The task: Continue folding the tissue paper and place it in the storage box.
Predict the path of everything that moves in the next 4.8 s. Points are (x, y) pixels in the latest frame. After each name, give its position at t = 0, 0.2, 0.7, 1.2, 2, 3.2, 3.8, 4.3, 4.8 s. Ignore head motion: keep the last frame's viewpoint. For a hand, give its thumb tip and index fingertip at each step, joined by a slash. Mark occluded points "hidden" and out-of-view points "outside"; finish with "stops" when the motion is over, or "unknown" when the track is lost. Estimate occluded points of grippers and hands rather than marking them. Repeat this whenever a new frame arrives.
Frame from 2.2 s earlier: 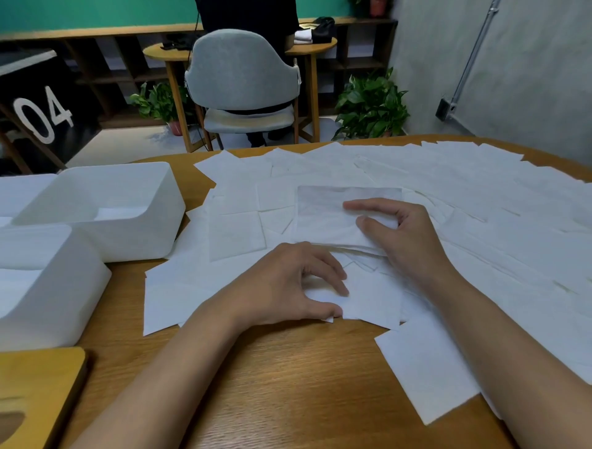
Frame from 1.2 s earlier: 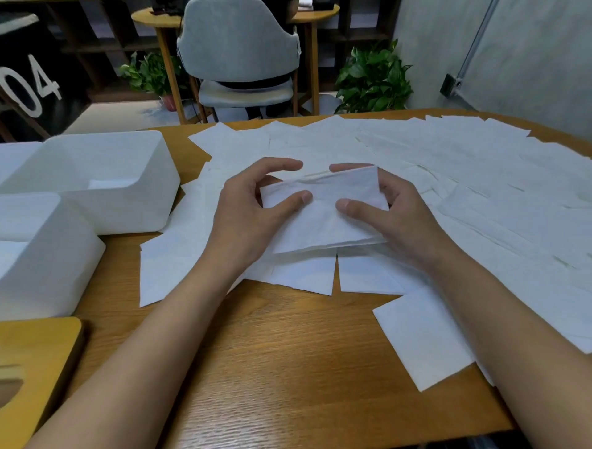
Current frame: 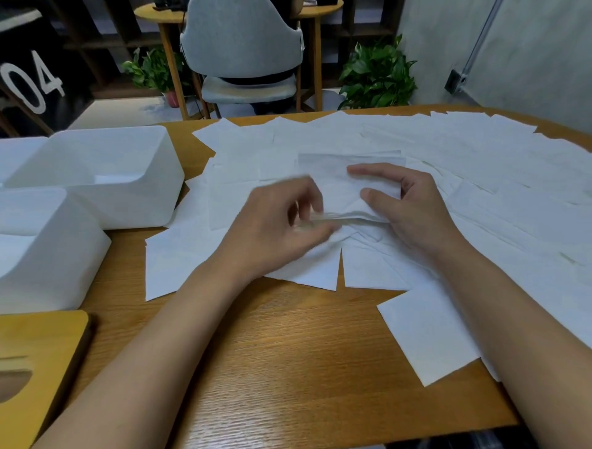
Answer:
stack of folded white tissues: (348, 187) (347, 186) (342, 188) (361, 193) (340, 201) (357, 181) (342, 178) (368, 189) (338, 214)
white tissue: (303, 267) (304, 263) (310, 222) (326, 193) (338, 196) hidden hidden hidden hidden
white tissue: (384, 264) (384, 264) (384, 264) (384, 264) (384, 264) (384, 263) (346, 210) (335, 196) (333, 212)
left hand: (336, 225)/(318, 210) (347, 271)/(324, 254) (310, 209)/(317, 216) (319, 198)/(311, 156) (323, 195)/(302, 149) (363, 280)/(367, 260) (316, 190)/(319, 191) (310, 187)/(312, 189) (310, 195)/(308, 181)
right hand: (365, 193)/(351, 170) (365, 193)/(351, 168) (357, 190)/(341, 177) (367, 176)/(371, 177) (353, 186)/(366, 134) (371, 188)/(355, 172) (374, 165)/(348, 193) (366, 175)/(360, 170) (335, 205)/(336, 157)

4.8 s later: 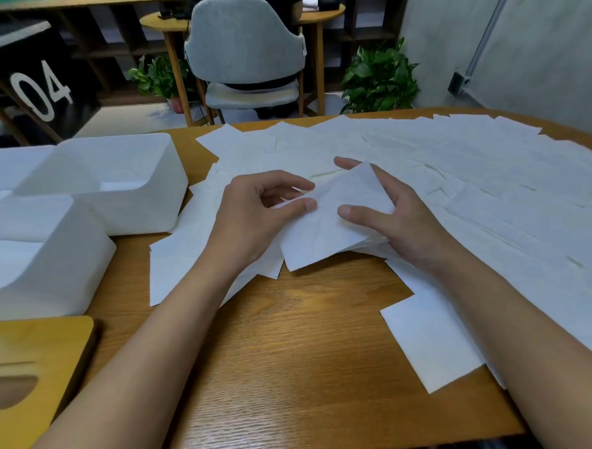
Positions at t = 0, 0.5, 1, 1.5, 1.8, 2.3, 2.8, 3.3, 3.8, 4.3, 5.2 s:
stack of folded white tissues: (340, 218) (332, 226) (331, 203) (354, 187) (353, 187) (351, 187) (347, 180) (328, 205) (339, 189) (368, 175) (362, 183)
white tissue: (335, 218) (330, 219) (331, 198) hidden hidden hidden hidden hidden hidden hidden hidden
white tissue: (432, 339) (432, 339) (432, 339) (432, 339) (435, 337) (404, 298) (339, 235) (326, 195) (339, 184) hidden hidden
white tissue: (413, 275) (413, 275) (413, 275) (413, 275) (413, 275) (413, 275) (413, 275) (413, 275) (413, 275) (413, 275) (400, 280)
left hand: (312, 201)/(310, 186) (313, 200)/(307, 185) (311, 193)/(300, 157) (378, 285)/(371, 271) (402, 321)/(399, 291) (351, 272)/(354, 270) (319, 219)/(322, 214) (304, 189)/(303, 175) (311, 185)/(291, 156) (343, 232)/(343, 215) (388, 300)/(380, 281)
right hand: (337, 210)/(337, 162) (339, 214)/(341, 149) (353, 199)/(350, 151) (375, 194)/(357, 175) (374, 193)/(354, 175) (372, 195)/(354, 175) (371, 194)/(357, 161) (344, 199)/(339, 162) (360, 189)/(382, 123) (381, 182)/(372, 161) (378, 187)/(366, 165)

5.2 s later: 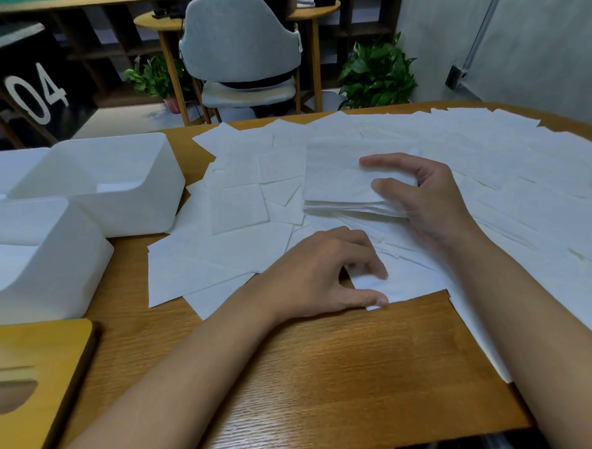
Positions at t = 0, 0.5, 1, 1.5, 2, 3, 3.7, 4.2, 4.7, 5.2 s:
stack of folded white tissues: (360, 179) (343, 175) (339, 200) (341, 192) (400, 181) (440, 191) hidden hidden hidden (432, 179)
white tissue: (400, 276) (351, 202) (338, 193) (340, 188) hidden hidden hidden hidden hidden hidden
white tissue: (482, 329) (482, 329) (482, 329) (482, 329) (482, 329) (511, 299) (431, 210) (427, 209) (436, 214) (416, 223)
left hand: (388, 297)/(380, 278) (306, 193)/(313, 194) (307, 187)/(295, 166) (308, 179)/(286, 144) (357, 200)/(344, 152) (456, 275)/(454, 275) (375, 196)/(379, 208) (389, 193)/(384, 204) (414, 218)/(383, 184) (391, 203)/(387, 200)
right hand: (376, 183)/(364, 161) (420, 136)/(350, 174) (353, 188)/(353, 146) (365, 184)/(369, 142) (423, 178)/(408, 157) (463, 190)/(450, 170) (472, 177)/(445, 192) (452, 185)/(440, 183) (456, 182)/(448, 162) (462, 180)/(476, 129)

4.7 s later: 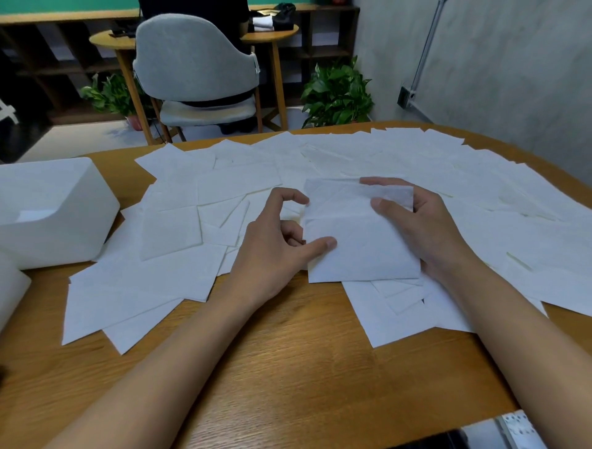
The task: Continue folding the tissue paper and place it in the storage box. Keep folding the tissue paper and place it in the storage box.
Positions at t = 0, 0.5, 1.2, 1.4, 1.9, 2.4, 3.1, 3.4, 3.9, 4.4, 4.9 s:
stack of folded white tissues: hidden (355, 197) (342, 223) (344, 216) (341, 218) (310, 217) outside outside outside outside outside
white tissue: (361, 231) (344, 240) (342, 224) (345, 216) hidden hidden hidden hidden hidden hidden hidden
left hand: (334, 236)/(305, 204) (313, 223)/(310, 219) (311, 214)/(297, 203) (311, 198)/(280, 170) (327, 234)/(306, 178) (278, 192)/(270, 151) outside outside outside outside outside
right hand: (375, 200)/(366, 182) (381, 198)/(388, 152) (354, 210)/(367, 155) (359, 208)/(374, 151) (342, 239)/(365, 161) (331, 218)/(342, 151) outside outside outside outside outside

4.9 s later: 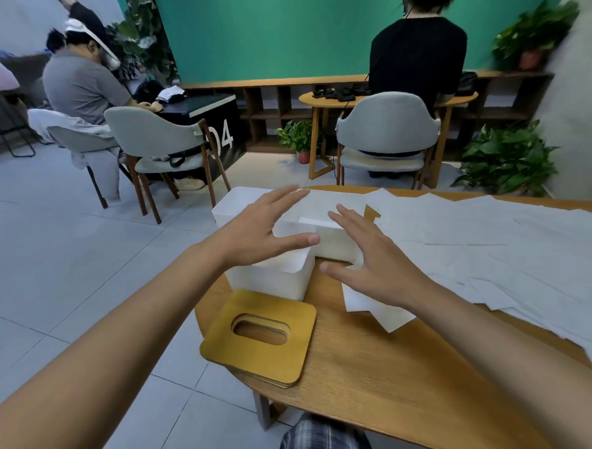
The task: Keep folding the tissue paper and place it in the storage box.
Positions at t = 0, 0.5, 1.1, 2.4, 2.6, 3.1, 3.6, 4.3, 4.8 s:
thin stack of folded white tissues: hidden hidden hidden (487, 259) (485, 261) (483, 267) (461, 279) (459, 278) (474, 269)
white tissue: hidden hidden (424, 291) (426, 288) (427, 290) (442, 278) (451, 282) (453, 275) hidden
left hand: (317, 235)/(311, 188) (420, 271)/(413, 235) (417, 267)/(421, 259) (455, 310)/(436, 285) (444, 293)/(438, 290) (452, 272)/(453, 265) (448, 273)/(440, 249) (435, 266)/(432, 244) (402, 269)/(397, 257)
right hand: (320, 263)/(329, 208) (431, 297)/(434, 249) (443, 294)/(445, 259) (498, 267)/(487, 252) (496, 266)/(483, 251) (466, 279)/(465, 272) (472, 279)/(468, 258) (474, 279)/(467, 265) (489, 273)/(477, 261)

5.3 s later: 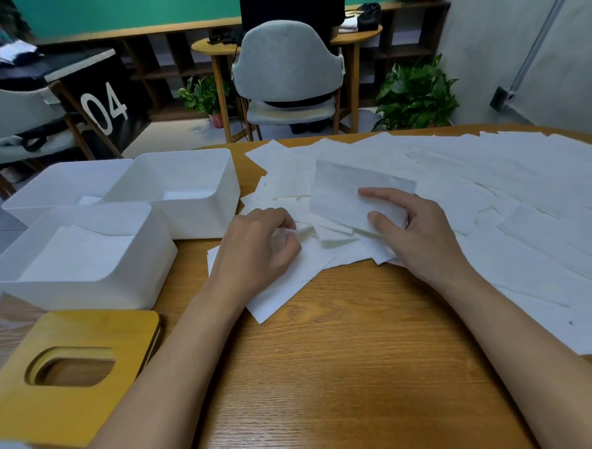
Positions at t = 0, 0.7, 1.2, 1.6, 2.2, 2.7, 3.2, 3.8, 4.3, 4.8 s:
thin stack of folded white tissues: (361, 198) (343, 215) (368, 202) (355, 218) (350, 231) (344, 237) (339, 236) (344, 233) (356, 223) (358, 222)
white tissue: (305, 233) (315, 239) (343, 232) (347, 243) (338, 242) (336, 242) (336, 241) (342, 236) hidden hidden
white tissue: (230, 266) (230, 266) (230, 266) (230, 266) (230, 266) (230, 266) (230, 266) (230, 266) (269, 270) (275, 277)
left hand: (290, 233)/(291, 232) (328, 233)/(328, 221) (324, 228)/(316, 202) (320, 228)/(317, 201) (310, 217)/(307, 199) (321, 221)/(311, 201) (322, 217)/(311, 201) (298, 222)/(294, 197) (291, 240)/(273, 223) (297, 250)/(287, 240)
right hand: (372, 212)/(360, 190) (333, 241)/(331, 233) (361, 222)/(354, 210) (368, 222)/(367, 216) (354, 232)/(349, 209) (349, 231)/(344, 209) (354, 223)/(347, 174) (364, 229)/(347, 223) (375, 220)/(357, 211) (377, 219)/(359, 208)

